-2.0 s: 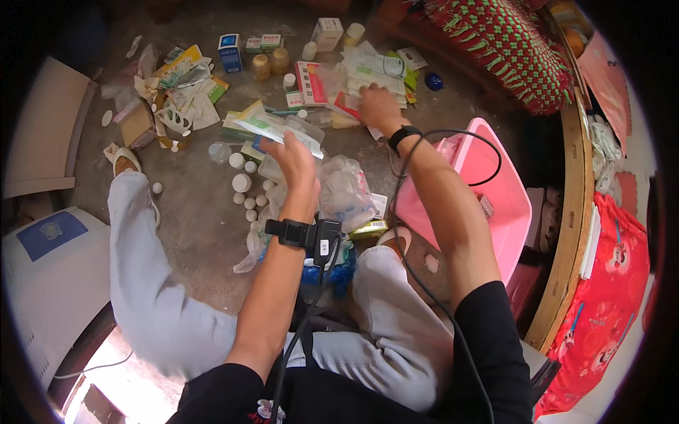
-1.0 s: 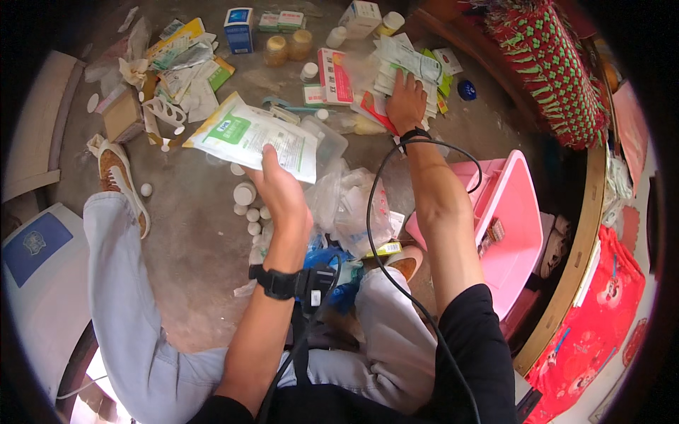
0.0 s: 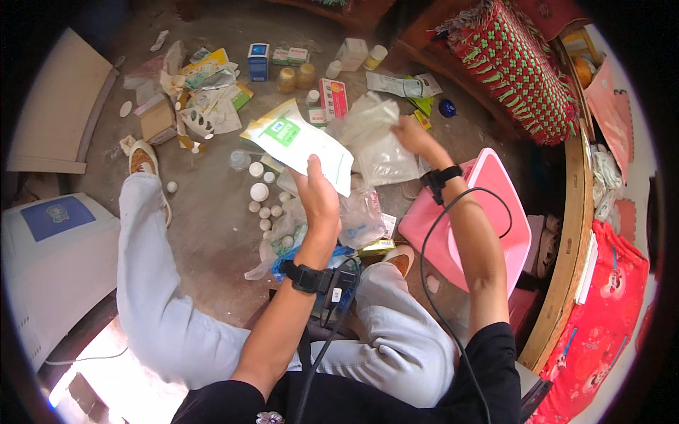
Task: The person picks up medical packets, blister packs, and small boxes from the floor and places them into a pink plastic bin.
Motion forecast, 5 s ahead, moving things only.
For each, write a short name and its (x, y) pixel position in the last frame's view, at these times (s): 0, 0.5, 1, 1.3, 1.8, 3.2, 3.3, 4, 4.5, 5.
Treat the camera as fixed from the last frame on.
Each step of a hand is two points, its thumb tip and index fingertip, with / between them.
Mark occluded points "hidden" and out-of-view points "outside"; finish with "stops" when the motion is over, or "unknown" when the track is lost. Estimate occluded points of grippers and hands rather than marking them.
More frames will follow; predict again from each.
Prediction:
white and green pouches with yellow edge: (300, 145) (303, 165) (400, 140) (400, 139) (378, 175) (344, 180) (318, 180) (220, 220) stops
stack of translucent white packets: (382, 146) (368, 148) (418, 114) (413, 106) (402, 154) (338, 139) (306, 145) (215, 207) (216, 212) (214, 213)
crumpled translucent plastic bag: (354, 120) (339, 138) hidden hidden hidden hidden (365, 142) stops
left hand: (313, 159)/(303, 147) (316, 175)/(293, 151) (379, 169)/(359, 129) (427, 191)/(396, 146) (387, 203)/(361, 163) (328, 200)/(308, 155) (307, 204)/(282, 165) (206, 219)/(185, 210) (211, 219)/(189, 206) (207, 224)/(194, 211)
right hand: (389, 128)/(395, 125) (376, 149)/(378, 127) (424, 145)/(425, 128) (426, 150)/(414, 126) (409, 183)/(400, 156) (362, 196)/(363, 180) (336, 196)/(340, 180) (237, 227)/(240, 202) (236, 231)/(232, 211) (233, 233)/(227, 209)

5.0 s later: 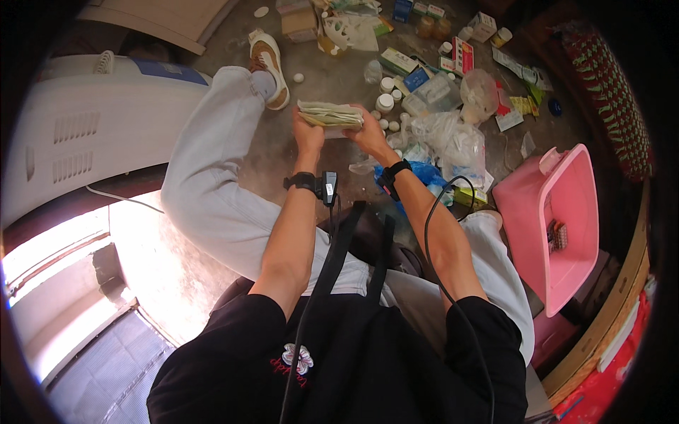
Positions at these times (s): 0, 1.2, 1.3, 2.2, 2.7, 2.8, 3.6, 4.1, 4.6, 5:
white and green pouches with yellow edge: (330, 119) (348, 110) (342, 105) (606, 202) (546, 226) (548, 227) (521, 231) (536, 228) stops
stack of translucent white packets: (330, 109) (344, 98) (341, 96) (601, 194) (543, 224) (545, 224) (518, 227) hidden hidden hidden
left hand: (319, 117)/(310, 102) (304, 82)/(303, 82) (323, 91)/(319, 86) (578, 186)/(582, 169) (539, 216)/(539, 213) (541, 215)/(539, 213) (540, 217)/(538, 215) (534, 220)/(542, 220) (444, 154)/(444, 144) (458, 168)/(468, 146)
right hand: (342, 131)/(344, 108) (362, 101)/(362, 87) (358, 100)/(358, 85) (622, 197)/(623, 171) (554, 227)/(557, 219) (553, 228)/(557, 213) (526, 228)/(532, 210) (542, 226)/(544, 225) (477, 184)/(484, 160) (474, 174)/(474, 169)

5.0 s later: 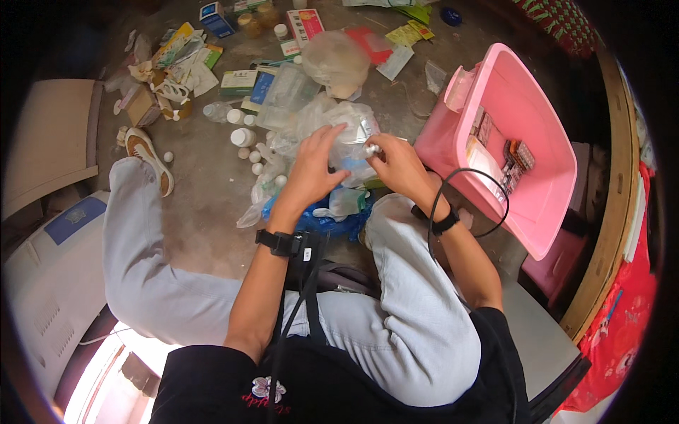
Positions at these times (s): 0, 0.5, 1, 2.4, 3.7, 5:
red envelope: (370, 45) (370, 45) (363, 42) (333, 118) (465, 177) (450, 173)
small clear sachet: (377, 41) (377, 41) hidden (380, 128) hidden hidden
left hand: (345, 162)/(343, 131) (332, 153)/(324, 145) (341, 170)/(339, 162) (309, 82)/(332, 63) (471, 142)/(463, 119) (457, 155)/(459, 142)
right hand: (369, 157)/(368, 148) (357, 83)/(363, 75) (378, 63)/(377, 43) (387, 157)/(386, 135) (456, 209)/(507, 127) (473, 158)/(475, 144)

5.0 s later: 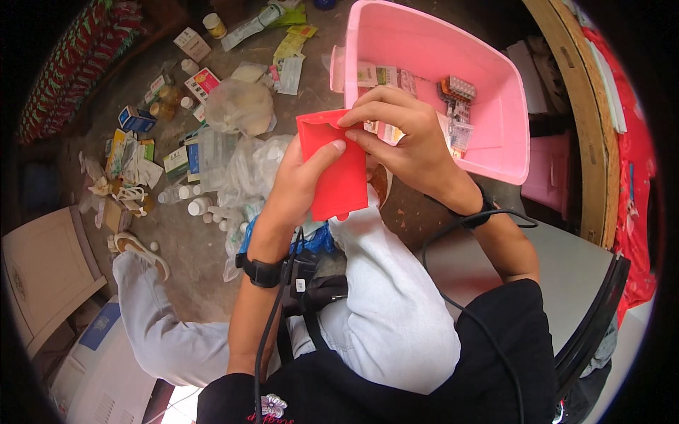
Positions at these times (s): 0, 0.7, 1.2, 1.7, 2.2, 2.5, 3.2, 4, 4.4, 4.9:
red envelope: (333, 164) (405, 87) (427, 91) (427, 93) (434, 90) (430, 88) (426, 94) (422, 87) (425, 96) (425, 96)
left hand: (340, 141)/(345, 124) (359, 118)/(353, 98) (348, 131)/(352, 116) (354, 135)/(360, 121) (354, 134)/(360, 121) (353, 132)/(359, 121) (358, 132)/(363, 123) (356, 134)/(363, 125) (292, 152)/(292, 141) (246, 176)/(243, 159)
right hand: (359, 133)/(348, 121) (428, 94)/(423, 95) (439, 92)/(440, 97) (439, 97)/(438, 96) (440, 99)/(437, 97) (439, 96)/(438, 94) (443, 102)/(445, 98) (415, 95)/(415, 92) (403, 80)/(409, 85) (268, 81)/(277, 77)

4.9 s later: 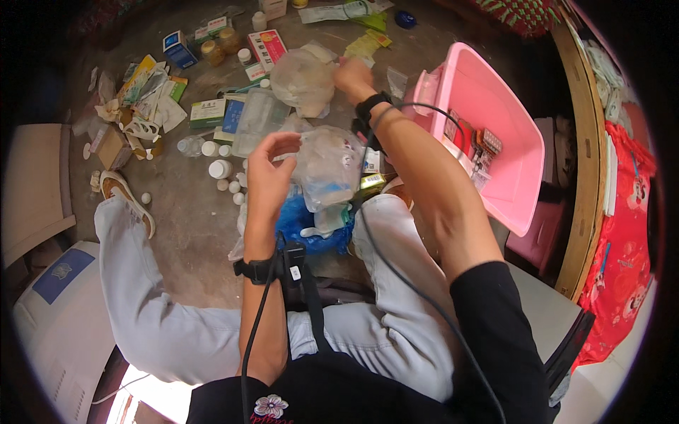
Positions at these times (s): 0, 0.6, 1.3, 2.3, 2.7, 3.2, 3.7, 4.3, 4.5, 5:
small pink packet: (339, 66) (387, 89) (442, 125) (408, 133) hidden hidden hidden hidden hidden hidden
white printed sachet: hidden hidden hidden hidden hidden hidden hidden hidden (300, 73) (284, 102)
pale blue flat packet: (351, 73) (351, 73) (351, 73) (351, 73) (351, 73) (351, 73) (339, 74) (292, 84) (300, 95) (284, 88)
left hand: (294, 157)/(296, 138) (294, 161)/(297, 143) (428, 167)/(430, 137) (432, 174)/(438, 150) (374, 156)/(380, 139) (276, 152)/(285, 132) (288, 158)/(296, 149) (244, 89)/(259, 91) (273, 96)/(271, 91) (281, 107)/(277, 101)
right hand: (330, 70)/(337, 69) (336, 74)/(339, 73) (449, 136)/(454, 142) (403, 132)/(408, 137) (447, 106)/(448, 104) (335, 89)/(339, 80) (350, 78)/(352, 75) (311, 82)/(305, 76) (321, 94)/(313, 87) (300, 105)/(300, 102)

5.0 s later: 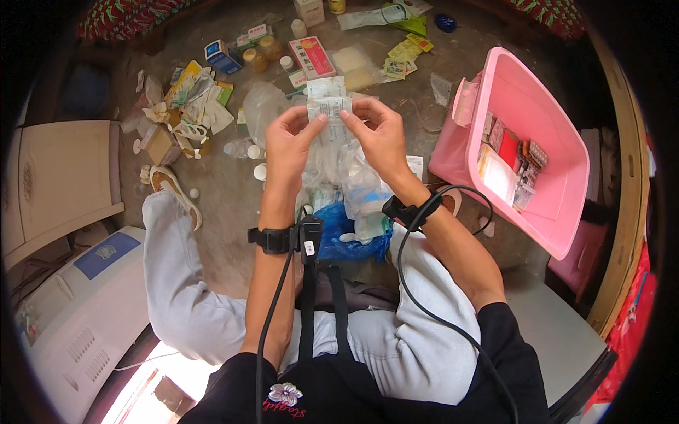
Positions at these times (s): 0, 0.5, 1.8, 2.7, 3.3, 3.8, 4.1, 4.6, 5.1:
white printed sachet: (329, 110) (322, 124) (530, 118) (475, 148) (468, 161) (468, 161) (468, 161) (468, 161) hidden
pale blue flat packet: (327, 98) (319, 118) (302, 126) (363, 151) (392, 162) (468, 154) (501, 128) (476, 119) hidden
left hand: (325, 116)/(322, 109) (313, 118)/(313, 117) (285, 118)/(287, 113) (342, 143)/(343, 136) (369, 152)/(369, 146) (433, 142)/(433, 131) (428, 146)/(430, 128) (408, 154)/(411, 140) (342, 116)/(347, 109)
right hand: (344, 113)/(345, 111) (339, 121)/(339, 120) (482, 91)/(477, 86) (464, 135)/(467, 138) (458, 156)/(462, 160) (473, 157)/(471, 152) (509, 133)/(505, 129) (484, 120)/(489, 128) (459, 82)/(463, 70)

